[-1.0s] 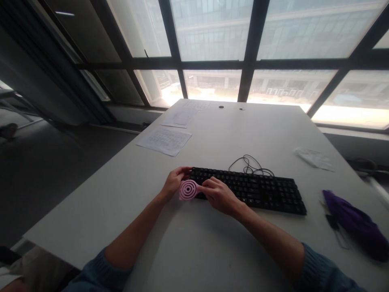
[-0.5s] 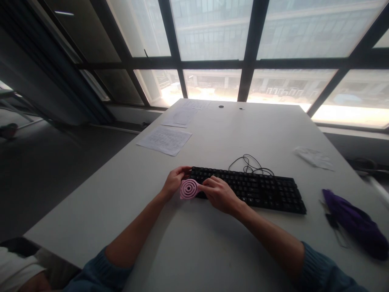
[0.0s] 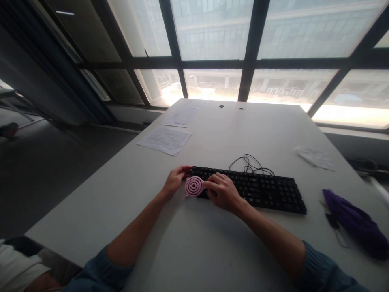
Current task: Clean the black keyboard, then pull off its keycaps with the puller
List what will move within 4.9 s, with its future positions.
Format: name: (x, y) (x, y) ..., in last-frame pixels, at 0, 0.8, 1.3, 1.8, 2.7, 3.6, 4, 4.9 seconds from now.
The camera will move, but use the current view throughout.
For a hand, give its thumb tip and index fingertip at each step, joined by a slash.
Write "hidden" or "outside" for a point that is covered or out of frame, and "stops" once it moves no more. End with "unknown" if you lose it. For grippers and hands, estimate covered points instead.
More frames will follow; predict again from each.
pink spiral brush: (195, 186) (192, 187) (195, 186) (196, 186) (206, 172) (205, 170) (205, 170) (204, 175)
right hand: (210, 188)/(203, 186) (207, 188)/(199, 186) (208, 188)/(202, 186) (208, 187)/(202, 186) (216, 175)/(213, 175) (215, 174)/(211, 173) (217, 174)/(210, 171) (217, 178)/(212, 177)

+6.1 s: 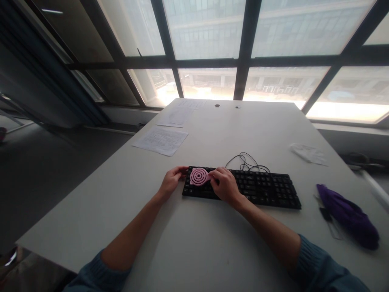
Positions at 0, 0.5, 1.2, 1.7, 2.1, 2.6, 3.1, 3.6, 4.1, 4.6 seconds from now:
pink spiral brush: (199, 176) (202, 170) (209, 184) (200, 185) (205, 186) (206, 188) (192, 190) (207, 190) (224, 193) (206, 192)
right hand: (212, 177)/(208, 177) (212, 174)/(209, 172) (220, 185)/(216, 181) (213, 187)/(208, 186) (220, 189)/(212, 187) (220, 191)/(214, 189) (206, 193)/(202, 192) (222, 193)/(216, 191) (239, 198)/(232, 194) (222, 197)/(216, 194)

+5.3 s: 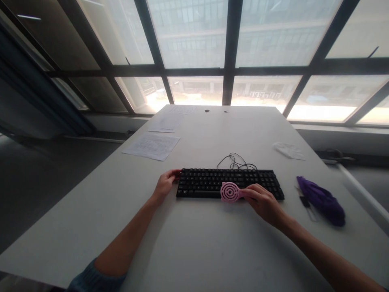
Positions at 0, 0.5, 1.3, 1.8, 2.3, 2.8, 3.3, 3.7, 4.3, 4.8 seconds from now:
pink spiral brush: (231, 192) (226, 192) (215, 186) (220, 186) (193, 182) (215, 178) (222, 177) (204, 176) (214, 172) (217, 168)
right hand: (246, 197)/(240, 193) (241, 196)/(235, 193) (229, 190)/(223, 188) (233, 189)/(227, 187) (206, 184)/(202, 184) (228, 181)/(224, 179) (234, 180)/(230, 179) (215, 177)/(212, 176) (227, 173)/(224, 173) (228, 170)/(225, 171)

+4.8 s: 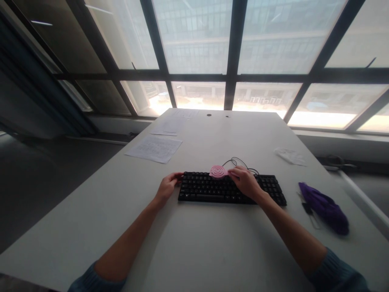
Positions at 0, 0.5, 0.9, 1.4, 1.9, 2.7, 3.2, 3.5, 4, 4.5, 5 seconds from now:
pink spiral brush: (219, 172) (198, 172) (208, 174) (236, 174) (239, 173) (237, 185) (230, 188) (240, 189) (234, 191) (241, 196) (242, 192)
left hand: (180, 179)/(184, 175) (181, 179)/(185, 175) (180, 179)/(185, 175) (180, 179)/(184, 175) (180, 179)/(184, 175) (209, 205)/(214, 197) (215, 203)/(222, 197) (210, 201)/(221, 197) (214, 202)/(223, 198) (214, 203)/(222, 200) (214, 204)/(222, 201)
right hand: (230, 174)/(228, 175) (208, 174)/(207, 176) (219, 176)/(217, 177) (248, 176)/(245, 175) (252, 176)/(248, 176) (251, 190)/(247, 188) (244, 192)/(239, 191) (255, 194)/(249, 192) (250, 197)/(244, 196) (258, 200)/(251, 199) (259, 202)/(252, 199)

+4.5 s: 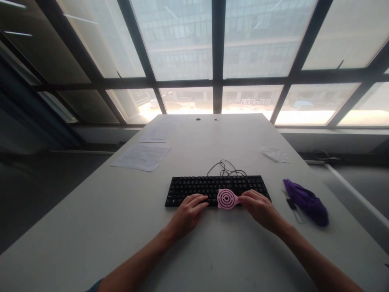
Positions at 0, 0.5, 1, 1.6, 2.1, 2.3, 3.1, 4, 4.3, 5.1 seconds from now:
pink spiral brush: (228, 199) (229, 194) (236, 186) (232, 187) (231, 184) (231, 179) (223, 189) (225, 196) (240, 199) (242, 195)
right hand: (244, 202)/(238, 202) (245, 204)/(239, 201) (250, 197)/(244, 192) (247, 199)/(239, 194) (245, 194)/(240, 189) (243, 190)/(238, 186) (238, 198)/(231, 193) (242, 204)/(233, 199) (257, 208)/(249, 204) (259, 204)/(253, 200)

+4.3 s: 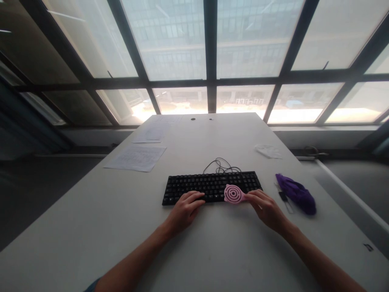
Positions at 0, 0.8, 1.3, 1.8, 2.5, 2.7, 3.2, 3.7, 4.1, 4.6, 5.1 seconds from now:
pink spiral brush: (235, 194) (237, 190) (239, 176) (238, 179) (240, 173) (241, 176) (247, 177) (248, 179) (254, 178) (256, 179) (255, 184)
right hand: (251, 201)/(243, 198) (253, 198)/(247, 194) (252, 184)/(247, 181) (251, 186)/(246, 184) (252, 183)/(247, 179) (254, 185)/(250, 182) (261, 186)/(257, 183) (262, 188)/(258, 185) (267, 187)/(264, 184) (269, 186)/(266, 184) (269, 189)/(265, 187)

